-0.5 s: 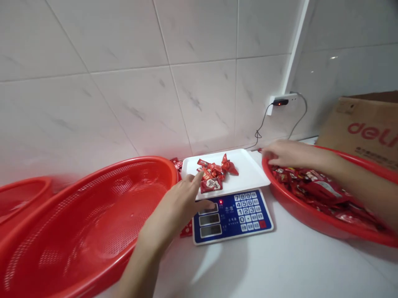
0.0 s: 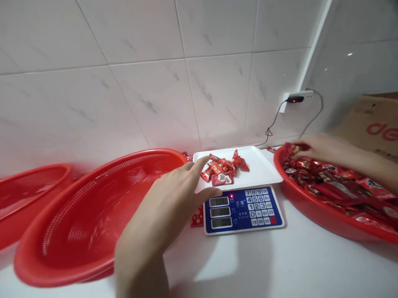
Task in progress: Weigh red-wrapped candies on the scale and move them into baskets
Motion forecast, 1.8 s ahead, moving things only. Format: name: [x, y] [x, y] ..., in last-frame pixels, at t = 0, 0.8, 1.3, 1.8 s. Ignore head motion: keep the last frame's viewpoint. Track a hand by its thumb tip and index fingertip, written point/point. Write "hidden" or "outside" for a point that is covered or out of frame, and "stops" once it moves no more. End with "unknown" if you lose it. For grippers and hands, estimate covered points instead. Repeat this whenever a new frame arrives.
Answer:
dark red wrapped candy: [290, 151] [263, 172] stops
right hand: [279, 152]/[279, 153] [300, 163]/[295, 160] [313, 191]/[306, 190] [284, 145]/[280, 146]

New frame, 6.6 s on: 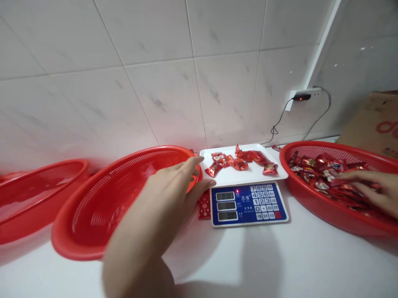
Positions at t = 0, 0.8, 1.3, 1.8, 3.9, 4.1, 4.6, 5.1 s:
pile of red-wrapped candies: [233, 161] [239, 159] [243, 163] [239, 163] [148, 213] stops
handful of red-wrapped candies: hidden hidden hidden hidden [316, 176] [317, 145] [235, 162] [235, 162]
left hand: [210, 174]/[209, 169] [250, 176]/[226, 144] [250, 171]/[235, 148] [238, 176]/[234, 152] [226, 170]/[225, 159] [223, 168]/[222, 158] [222, 165]/[225, 159] [215, 164]/[219, 158]

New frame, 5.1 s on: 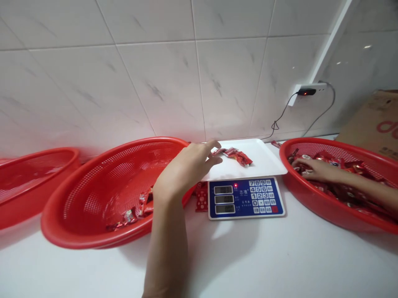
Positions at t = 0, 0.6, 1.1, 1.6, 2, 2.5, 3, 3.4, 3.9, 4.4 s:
few red-wrapped candies: [301, 167] [240, 143] [217, 159] [217, 159] [217, 159] hidden hidden hidden hidden hidden
bunch of dark red candy packets: hidden hidden hidden hidden [266, 136] [259, 137] [242, 127] [271, 122] [270, 126] [253, 126]
left hand: [216, 158]/[219, 152] [219, 160]/[219, 153] [212, 159]/[210, 153] [212, 161]/[211, 154] [211, 159]/[209, 151] [212, 160]/[209, 152] [216, 163]/[212, 153] [213, 163]/[209, 155] [220, 164]/[216, 151] [217, 162]/[213, 151]
right hand: [299, 174]/[293, 170] [228, 150]/[229, 142] [249, 148]/[237, 135] unknown

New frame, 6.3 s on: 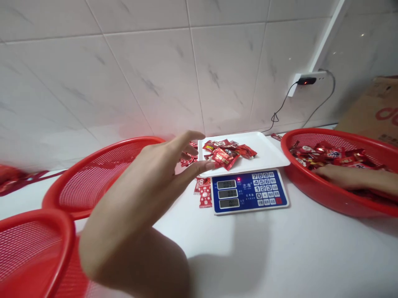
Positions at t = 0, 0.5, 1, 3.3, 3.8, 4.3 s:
small red-wrapped candy: hidden [334, 173] [317, 151] hidden hidden hidden
left hand: [216, 159]/[207, 146] [218, 158]/[210, 147] [216, 155]/[211, 145] [213, 171]/[217, 140] unknown
right hand: [321, 179]/[315, 182] [323, 178]/[328, 182] [309, 155]/[307, 154] [231, 174]/[216, 140] [227, 169]/[218, 141] [229, 164]/[218, 142]

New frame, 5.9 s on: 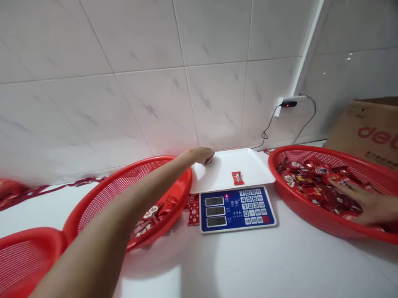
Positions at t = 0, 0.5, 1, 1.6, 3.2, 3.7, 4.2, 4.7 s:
handful of red-wrapped candies: hidden hidden [303, 181] [264, 149] [221, 171] stops
few red-wrapped candies: hidden hidden hidden hidden [312, 164] [222, 143] [229, 139] [235, 118]
left hand: [215, 166]/[214, 161] [234, 184]/[239, 176] [226, 182]/[230, 181] [196, 164]/[203, 158] [211, 166]/[212, 160] [204, 169]/[206, 160] [205, 167]/[205, 159] [203, 167]/[202, 158]

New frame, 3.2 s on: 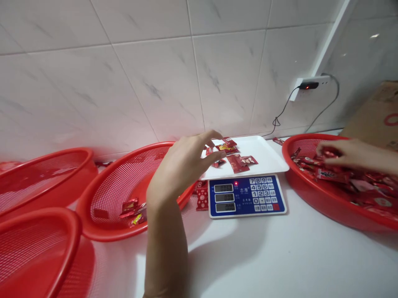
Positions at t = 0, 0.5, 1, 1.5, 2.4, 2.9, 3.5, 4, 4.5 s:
few red-wrapped candies: [330, 153] [232, 128] [240, 124] [251, 98] hidden hidden hidden hidden hidden
left hand: [224, 151]/[225, 144] [216, 154]/[217, 145] [217, 152]/[216, 143] [215, 151]/[213, 142] [216, 155]/[215, 145] [225, 159]/[222, 150] [212, 156]/[210, 144] [210, 156]/[208, 145] [223, 155]/[219, 129]
right hand: [316, 158]/[322, 157] [225, 137]/[223, 132] [228, 126]/[227, 121] [247, 108]/[238, 102] [303, 170]/[299, 171] [323, 186]/[332, 191] [271, 143]/[265, 147] [312, 178]/[327, 191] [275, 161]/[268, 147]

